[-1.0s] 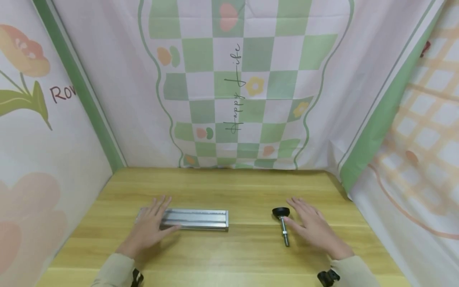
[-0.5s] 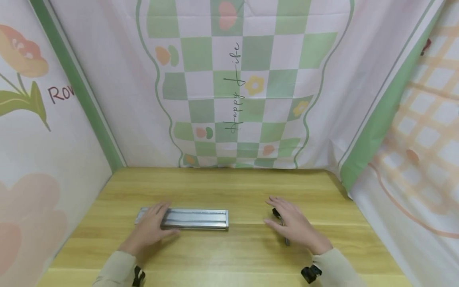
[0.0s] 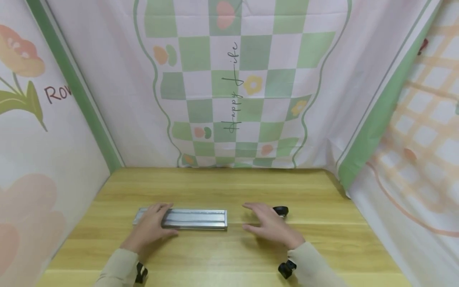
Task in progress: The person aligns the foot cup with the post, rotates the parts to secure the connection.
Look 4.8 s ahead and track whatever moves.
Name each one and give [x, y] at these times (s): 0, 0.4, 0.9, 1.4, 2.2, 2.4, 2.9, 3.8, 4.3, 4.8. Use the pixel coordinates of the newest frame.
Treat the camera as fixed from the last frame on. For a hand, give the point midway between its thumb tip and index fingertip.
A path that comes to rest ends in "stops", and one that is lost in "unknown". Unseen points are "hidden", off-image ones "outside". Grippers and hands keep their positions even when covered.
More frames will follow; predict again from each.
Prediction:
silver aluminum extrusion post: [181, 218] [181, 218] [182, 218] [182, 219] [183, 219] [184, 218] [188, 214] [198, 205] [210, 197] [221, 190]
left hand: [185, 217] [185, 217] [185, 218] [184, 220] [184, 219] [186, 219] [188, 215] [196, 209] [209, 206] [224, 204]
right hand: [252, 215] [238, 218] [231, 219] [231, 222] [231, 220] [232, 219] [235, 215] [235, 196] [239, 182] [241, 169]

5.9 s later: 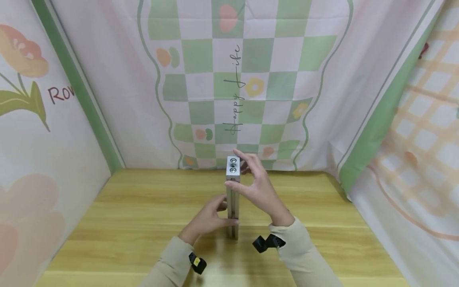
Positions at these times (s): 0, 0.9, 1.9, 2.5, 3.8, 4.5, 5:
left hand: [248, 207] [245, 201] [243, 187] [241, 188] [239, 194] [240, 197] [241, 199]
right hand: [240, 167] [244, 166] [245, 166] [243, 168] [246, 174] [253, 169] [254, 169]

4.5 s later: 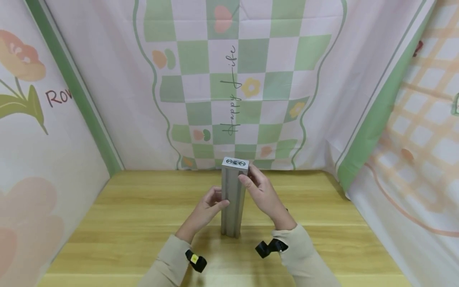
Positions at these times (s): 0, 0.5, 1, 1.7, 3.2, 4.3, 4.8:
left hand: [238, 197] [239, 199] [240, 199] [240, 179] stops
right hand: [249, 169] [251, 169] [251, 169] [252, 170] [257, 181] [280, 203] [280, 211]

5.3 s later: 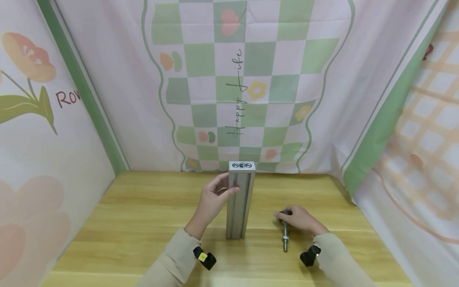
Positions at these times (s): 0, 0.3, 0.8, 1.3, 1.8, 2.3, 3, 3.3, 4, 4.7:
black foot cup with threaded stem: [285, 224] [286, 224] [285, 217] [287, 197] [288, 179] [287, 170] [284, 150] [277, 144] [255, 138] [247, 140]
right hand: [287, 217] [288, 217] [287, 205] [290, 184] [290, 167] [289, 156] [285, 135] [277, 130] [255, 125] [246, 129]

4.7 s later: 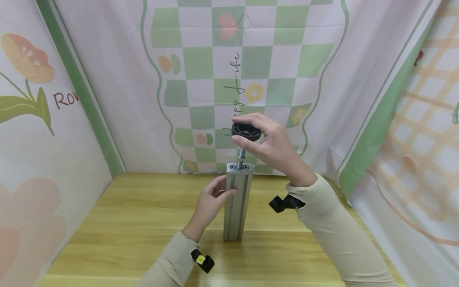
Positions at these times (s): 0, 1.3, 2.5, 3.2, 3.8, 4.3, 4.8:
right hand: [243, 130] [244, 130] [254, 126] [252, 131] [251, 125] [253, 126] [252, 129]

